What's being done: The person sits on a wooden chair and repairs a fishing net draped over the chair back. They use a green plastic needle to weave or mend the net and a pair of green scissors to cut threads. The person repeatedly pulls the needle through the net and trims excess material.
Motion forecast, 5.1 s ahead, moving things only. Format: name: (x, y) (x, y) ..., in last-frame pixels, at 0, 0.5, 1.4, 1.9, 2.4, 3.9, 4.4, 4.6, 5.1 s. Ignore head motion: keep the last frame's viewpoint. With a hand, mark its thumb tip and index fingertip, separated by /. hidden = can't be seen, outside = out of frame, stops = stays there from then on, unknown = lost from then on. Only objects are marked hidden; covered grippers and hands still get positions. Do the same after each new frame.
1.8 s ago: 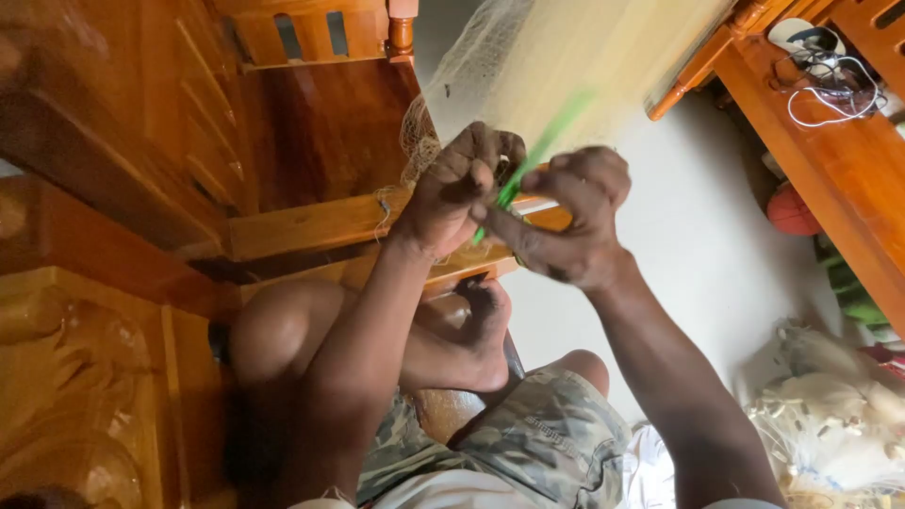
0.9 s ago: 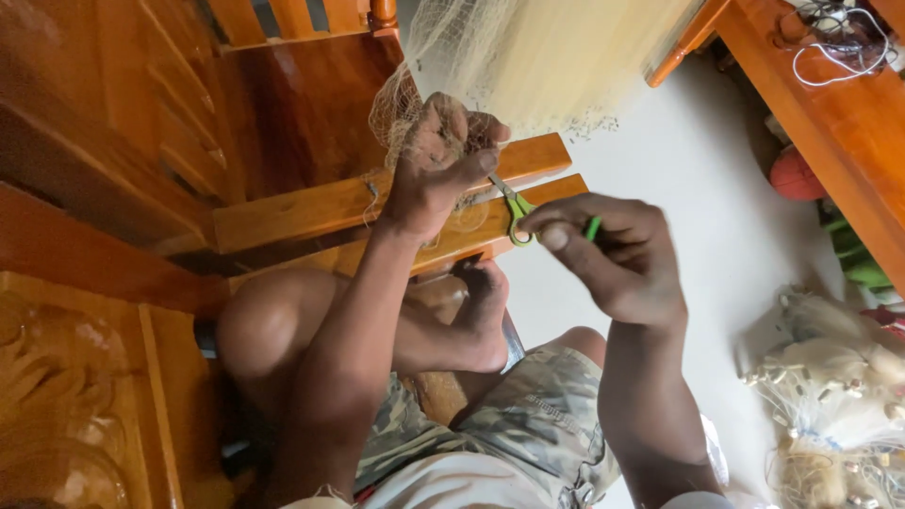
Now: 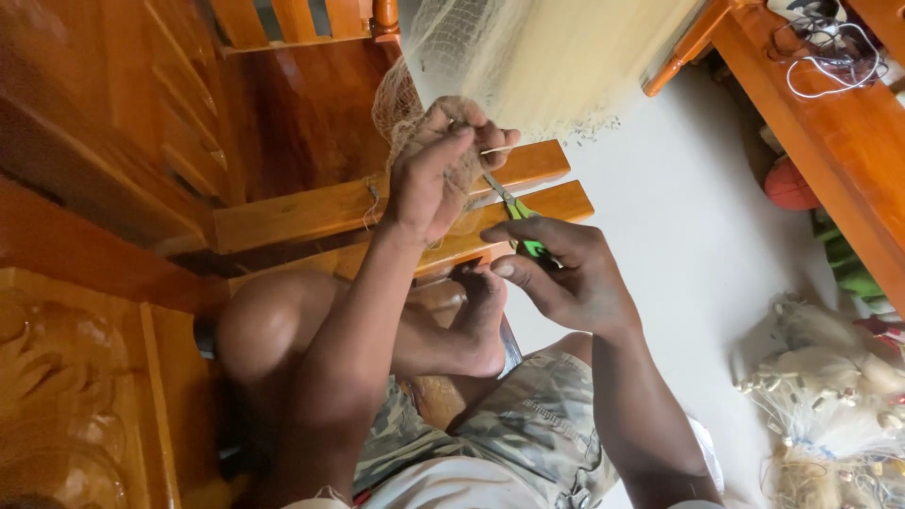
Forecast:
green plastic netting needle: (537, 250) (552, 246) (567, 239) (579, 204) (590, 169) (699, 356) (774, 339) (707, 220) (540, 160)
pale fishing net: (474, 65) (488, 65) (465, 63) (475, 65) (498, 76) (521, 82) (516, 80) stops
left hand: (475, 138)/(476, 129) (471, 143)/(487, 116) (417, 120)/(439, 134) (479, 150)/(465, 148) (481, 148)/(479, 164) (531, 173)/(504, 164) (533, 152)/(512, 144) (520, 138)/(497, 142) (505, 151)/(497, 140)
right hand: (499, 265)/(491, 236) (513, 253)/(502, 230) (525, 240)/(520, 216) (552, 213)/(516, 216) (541, 154)/(547, 140) (741, 411)/(743, 366) (835, 380)/(805, 337) (717, 230)/(686, 211) (547, 174)/(546, 163)

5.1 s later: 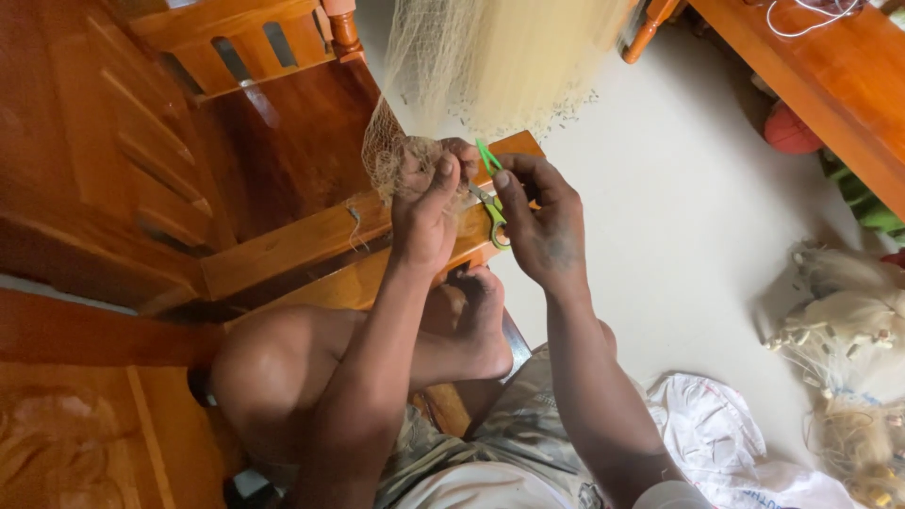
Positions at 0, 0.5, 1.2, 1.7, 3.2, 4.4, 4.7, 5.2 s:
green plastic netting needle: (491, 161) (507, 128) (705, 263) (512, 232) (633, 275) (472, 293) (529, 269) (495, 142)
pale fishing net: (447, 82) (455, 79) (439, 81) (423, 79) (430, 86) (439, 89) (434, 84) (431, 77)
left hand: (452, 158)/(444, 149) (481, 165)/(472, 161) (446, 167)/(438, 160) (478, 182)/(435, 158) (434, 157)/(429, 151) (481, 186)/(454, 172) (434, 143)/(430, 157) (432, 137)/(443, 152)
right hand: (499, 174)/(498, 163) (521, 147)/(543, 113) (766, 304)/(809, 288) (522, 241)/(512, 223) (672, 295)/(652, 266) (481, 302)/(468, 286) (507, 273)/(489, 252) (500, 145)/(494, 132)

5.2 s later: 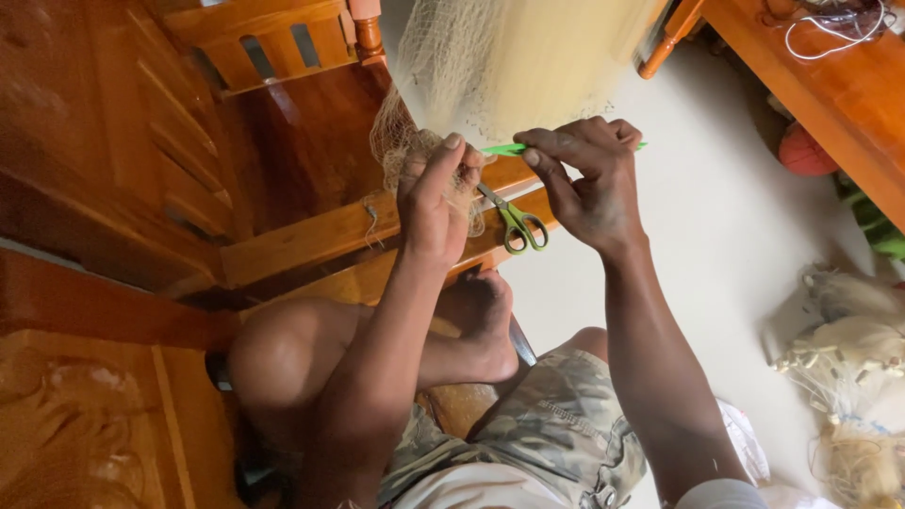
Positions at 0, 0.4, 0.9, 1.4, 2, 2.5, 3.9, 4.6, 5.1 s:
green plastic netting needle: (520, 148) (511, 152) (469, 150) (729, 163) (568, 234) (534, 148) (570, 318) (590, 126) (586, 140)
left hand: (459, 140)/(467, 156) (459, 139)/(467, 153) (475, 148)/(469, 154) (476, 160)/(461, 164) (484, 154)/(476, 145) (459, 156)/(455, 162) (509, 182)/(435, 138) (457, 148)/(472, 187) (498, 175)/(473, 172)
right hand: (525, 152)/(519, 138) (518, 153)/(514, 143) (482, 159)/(473, 130) (764, 169)/(839, 134) (574, 251)/(567, 236) (550, 140)/(532, 140) (580, 337)/(563, 353) (514, 146)/(519, 141) (606, 139)/(580, 128)

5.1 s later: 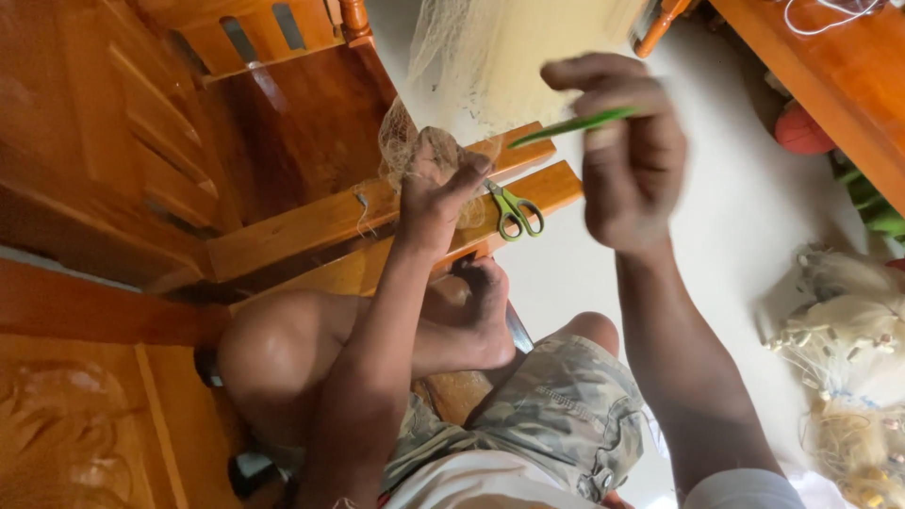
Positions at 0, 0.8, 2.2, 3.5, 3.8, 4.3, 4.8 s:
green plastic netting needle: (583, 123) (558, 113) (565, 180) (747, 96) (649, 283) (460, 338) (595, 98)
left hand: (490, 161)/(464, 159) (486, 177)/(454, 153) (451, 134)/(445, 143) (464, 147)/(466, 154) (480, 158)/(458, 170) (507, 178)/(476, 164) (453, 142)/(454, 163)
right hand: (603, 121)/(576, 110) (524, 127)/(511, 141) (562, 176)/(518, 176) (738, 106)/(749, 94) (660, 288)/(633, 272) (492, 344)/(490, 362) (533, 120)/(522, 117)

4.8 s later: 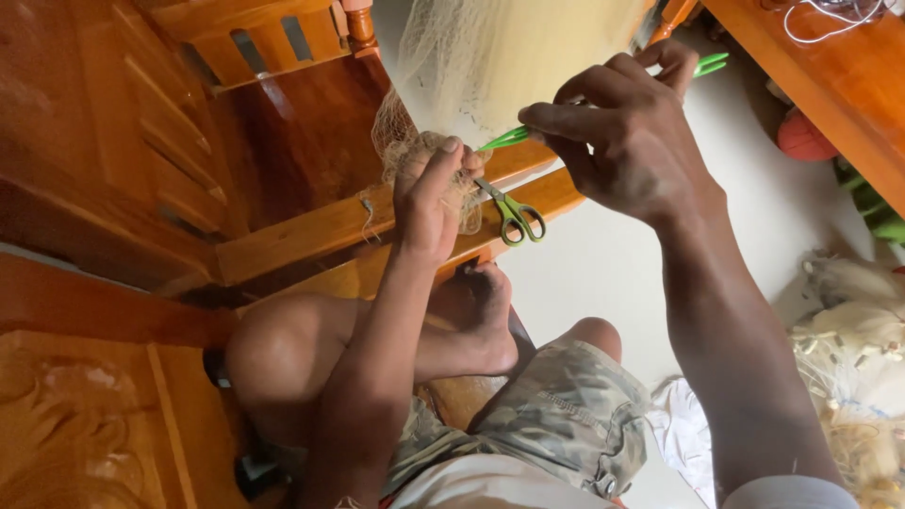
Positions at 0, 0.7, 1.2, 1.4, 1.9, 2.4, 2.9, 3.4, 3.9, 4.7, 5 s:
green plastic netting needle: (591, 105) (548, 123) (498, 190) (636, 258) (571, 312) (589, 276) (538, 226) (588, 247) (558, 208) (599, 199) (582, 186)
green-handled scissors: (511, 211) (511, 211) (511, 211) (511, 211) (511, 211) (511, 211) (511, 211) (500, 202) (536, 190) (581, 186) (564, 174)
pale fishing net: (455, 79) (469, 77) (481, 76) (472, 83) (477, 93) (484, 75) (470, 44) (471, 41) (494, 30) (483, 46) (483, 44)
left hand: (455, 147)/(455, 167) (475, 156)/(477, 158) (483, 146)/(485, 157) (476, 149)/(478, 155) (502, 165)/(487, 172) (498, 123)/(472, 130) (463, 101)/(441, 105) (465, 127)/(459, 123) (494, 137)/(481, 134) (501, 129)/(477, 130) (503, 141)/(483, 138)
right hand: (532, 125)/(521, 123) (481, 183)/(483, 142) (494, 263)/(483, 271) (706, 306)/(685, 283) (606, 299)/(588, 297) (616, 276)/(605, 260) (527, 226)/(517, 234) (498, 230)/(519, 210) (537, 223)/(553, 183) (563, 196)/(593, 159) (553, 186)/(574, 152)

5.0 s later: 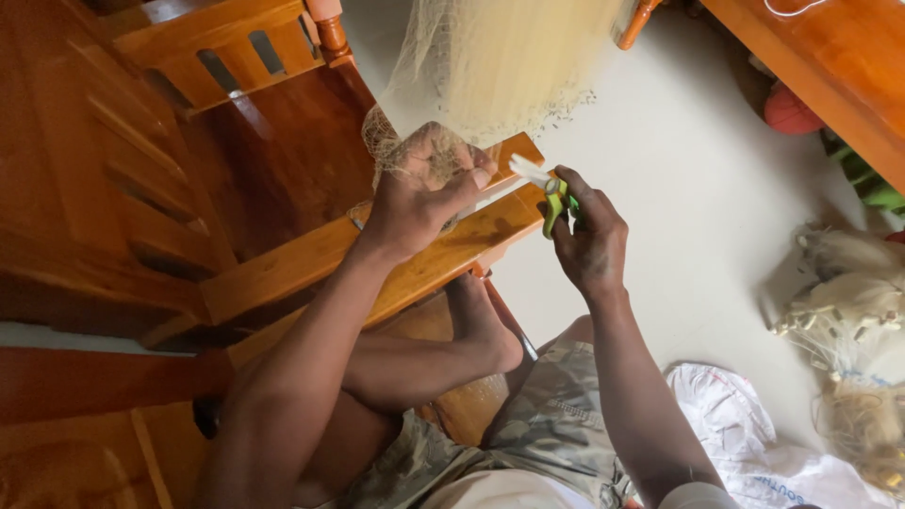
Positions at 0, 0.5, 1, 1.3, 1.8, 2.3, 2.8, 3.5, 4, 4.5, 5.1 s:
green plastic netting needle: (571, 205) (569, 211) (581, 214) (477, 316) (482, 286) (458, 304) (458, 307) (448, 319) (457, 319) (469, 316) (480, 312)
green-handled scissors: (552, 194) (546, 197) (570, 197) (522, 214) (549, 234) (527, 252) (524, 253) (512, 264) (523, 269) (534, 270) (542, 269)
pale fishing net: (455, 79) (455, 90) (451, 86) (460, 75) (459, 82) (441, 102) (446, 112) (436, 113) (438, 126) (448, 129) (456, 133)
left hand: (485, 176)/(464, 174) (485, 186)/(473, 184) (494, 177)/(474, 176) (466, 164)/(502, 158) (418, 220)/(444, 177) (353, 226)/(377, 193) (347, 223)/(376, 198) (340, 231)/(363, 196) (373, 236)/(363, 195) (361, 237)/(326, 191) (347, 244)/(346, 213)
right hand: (541, 206)/(560, 171) (537, 204)/(558, 171) (535, 205)/(561, 174) (506, 224)/(499, 233) (509, 225)/(529, 222) (483, 236)/(508, 239) (481, 238)/(507, 238) (463, 256)/(491, 251) (484, 258)/(505, 256) (496, 257)/(520, 257) (511, 252)/(530, 255)

